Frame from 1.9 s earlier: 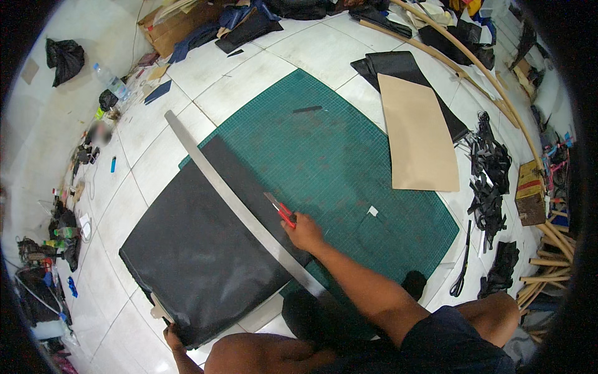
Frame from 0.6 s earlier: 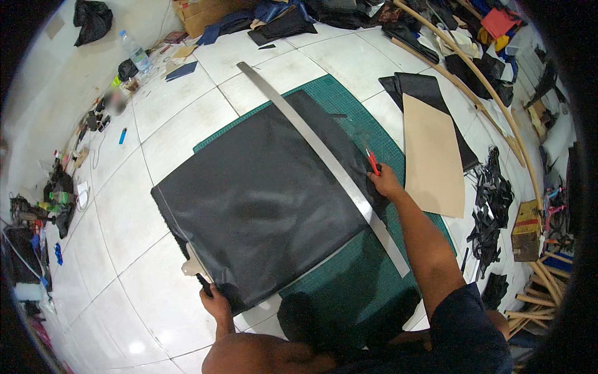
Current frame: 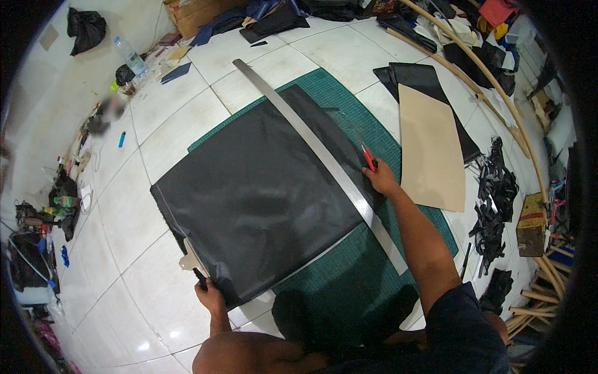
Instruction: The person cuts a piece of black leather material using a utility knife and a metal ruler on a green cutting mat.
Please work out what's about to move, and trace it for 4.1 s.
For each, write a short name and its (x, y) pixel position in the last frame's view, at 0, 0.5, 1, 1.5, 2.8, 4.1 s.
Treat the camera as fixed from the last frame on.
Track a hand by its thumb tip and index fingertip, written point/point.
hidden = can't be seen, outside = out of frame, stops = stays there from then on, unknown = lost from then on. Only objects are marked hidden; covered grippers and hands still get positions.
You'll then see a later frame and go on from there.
red utility knife: (368, 156) (364, 190) (356, 192) (310, 254) (414, 252) (414, 252)
long metal ruler: (324, 156) (318, 147) (304, 134) (251, 177) (261, 210) (260, 212)
large black leather sheet: (260, 194) (263, 190) (266, 184) (269, 183) (214, 206) (214, 206)
tan cardboard template: (432, 150) (432, 150) (432, 150) (432, 150) (434, 146) (312, 164)
left hand: (207, 279)/(204, 281) (230, 240)/(212, 228) (272, 211)/(252, 191) (262, 210)/(249, 191) (266, 227)/(244, 184) (286, 216)/(261, 182)
right hand: (363, 169)/(372, 162) (358, 205)/(373, 195) (350, 214)/(363, 201) (307, 268)/(319, 254) (425, 199)/(426, 179) (366, 205)/(379, 192)

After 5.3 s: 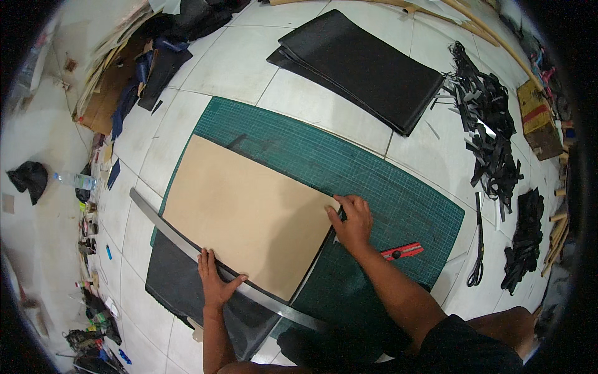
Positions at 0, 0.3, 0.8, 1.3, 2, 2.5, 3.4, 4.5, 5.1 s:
long metal ruler: (223, 272) (221, 271) (220, 273) (219, 271) (222, 267) (216, 254) (212, 254) (232, 262) (236, 266)
tan cardboard template: (250, 215) (251, 213) (252, 215) (256, 215) (233, 216) (237, 210) (237, 209) (240, 213) (241, 213)
right hand: (329, 210)/(338, 198) (329, 210)/(338, 198) (329, 211)/(338, 199) (326, 211)/(339, 198) (244, 236)/(225, 208) (252, 244)/(212, 220) (253, 242)/(213, 219) (250, 242)/(209, 218) (248, 242)/(208, 221)

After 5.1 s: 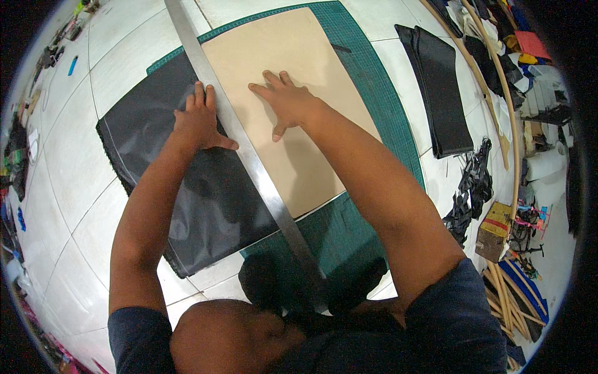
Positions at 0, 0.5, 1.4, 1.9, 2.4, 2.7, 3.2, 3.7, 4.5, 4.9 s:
red utility knife: hidden hidden (388, 215) (254, 74) (206, 48) (203, 50) (267, 159) (312, 244) (209, 55) (198, 44)
long metal ruler: (247, 152) (238, 143) (234, 132) (231, 120) (234, 121) (235, 128) (242, 134) (242, 144) (236, 129) (235, 122)
tan cardboard template: (288, 105) (300, 101) (331, 83) stops
right hand: (283, 136)/(253, 86) (290, 135)/(271, 86) (387, 229)/(395, 213) (261, 106)/(271, 95) (207, 80)/(221, 65) (208, 78)/(219, 64) (277, 187)/(283, 177) (321, 264)/(324, 257) (213, 81)/(227, 71) (205, 63)/(214, 58)

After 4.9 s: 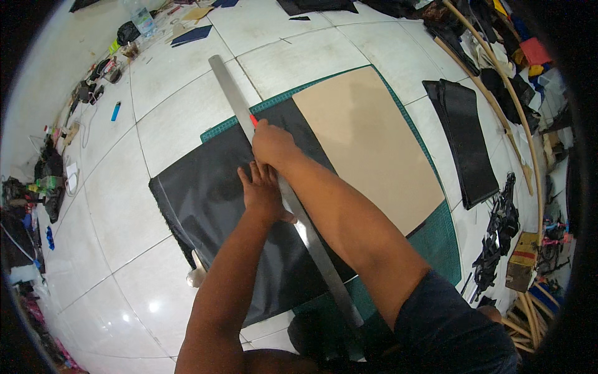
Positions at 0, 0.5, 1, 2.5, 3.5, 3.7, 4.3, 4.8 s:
red utility knife: (253, 121) (255, 118) (312, 224) (255, 118) (364, 300) (409, 256) (410, 251) (430, 235)
long metal ruler: (288, 194) (288, 202) (293, 208) (292, 205) (297, 218) (298, 221) (298, 220) (292, 216)
tan cardboard template: (371, 145) (371, 145) (371, 145) (371, 145) (371, 145) (371, 145) (371, 159) (375, 148)
right hand: (258, 137)/(265, 130) (255, 137)/(264, 133) (323, 247)/(325, 237) (259, 142)/(268, 132) (372, 317)/(379, 307) (391, 271)/(395, 269) (389, 243)/(392, 249) (403, 226)/(408, 225)

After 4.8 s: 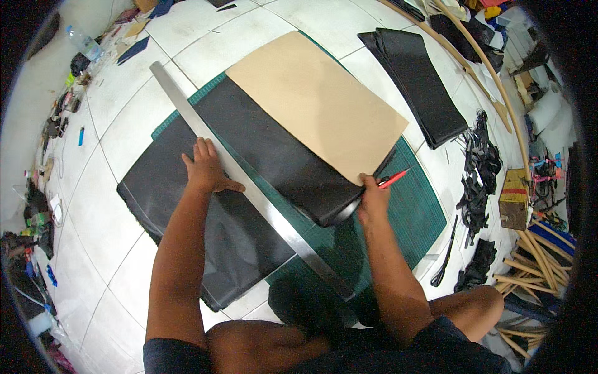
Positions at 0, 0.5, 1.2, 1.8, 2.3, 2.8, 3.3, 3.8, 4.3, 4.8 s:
red utility knife: (394, 179) (421, 172) (474, 152) (475, 125) (463, 139) (434, 171) (301, 251) (361, 178) (407, 167) (327, 218)
long metal ruler: (245, 185) (246, 189) (246, 189) (246, 189) (246, 189) (246, 189) (232, 168) (283, 120) (336, 104) (351, 116)
large black leather sheet: (213, 224) (213, 224) (213, 224) (213, 224) (213, 224) (213, 224) (205, 214) (212, 210) stops
cut black leather piece: (276, 159) (312, 167) (360, 178) (411, 85) (406, 97) (422, 92) stops
tan cardboard template: (318, 105) (349, 110) (421, 116) (455, 61) (447, 89) (440, 83) stops
left hand: (241, 194)/(205, 141) (242, 137)/(209, 124) (283, 118)/(268, 114) (414, 19)/outside (239, 144)/(245, 114) (163, 249)/(140, 245) (168, 253)/(166, 254) (165, 254)/(168, 254) (163, 256)/(167, 255) (161, 257)/(165, 257)
right hand: (362, 175)/(368, 174) (394, 179)/(401, 172) (459, 172)/(468, 161) (462, 118)/(466, 121) (449, 133)/(452, 135) (429, 177)/(428, 171) (305, 272)/(316, 250) (362, 198)/(371, 179) (403, 180)/(414, 170) (297, 234)/(315, 228)

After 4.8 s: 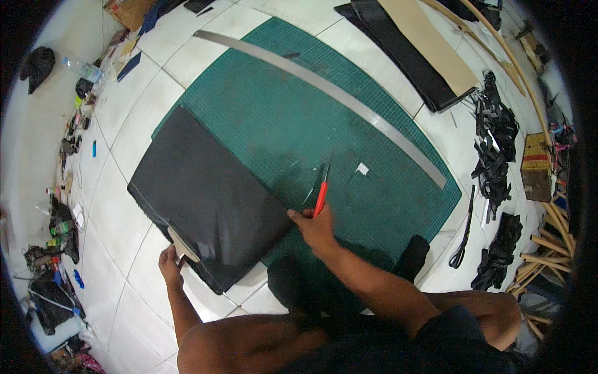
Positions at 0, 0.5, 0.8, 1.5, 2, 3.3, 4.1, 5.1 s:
red utility knife: (321, 195) (310, 195) (318, 180) (375, 124) (372, 127) (408, 132) (302, 239) (298, 248)
long metal ruler: (336, 93) (336, 93) (336, 93) (336, 93) (336, 93) (308, 76) (206, 155) (199, 172)
large black leather sheet: (210, 198) (207, 196) (211, 188) (259, 136) stops
large metal clip: (181, 246) (182, 246) (189, 239) (225, 188) (224, 190) (182, 235) (174, 233) (174, 233)
left hand: (170, 247)/(174, 247) (171, 246)/(175, 247) (178, 240)/(183, 241) (216, 186)/(219, 195) (219, 196)/(218, 207) (178, 244)/(171, 242) (193, 166)/(185, 156) (210, 167)/(189, 153)
right hand: (291, 213)/(311, 207) (281, 214)/(298, 208) (291, 203)/(305, 194) (355, 143)/(365, 136) (354, 143)/(364, 137) (405, 153)/(411, 136) (299, 250)/(307, 236) (296, 254)/(303, 241)

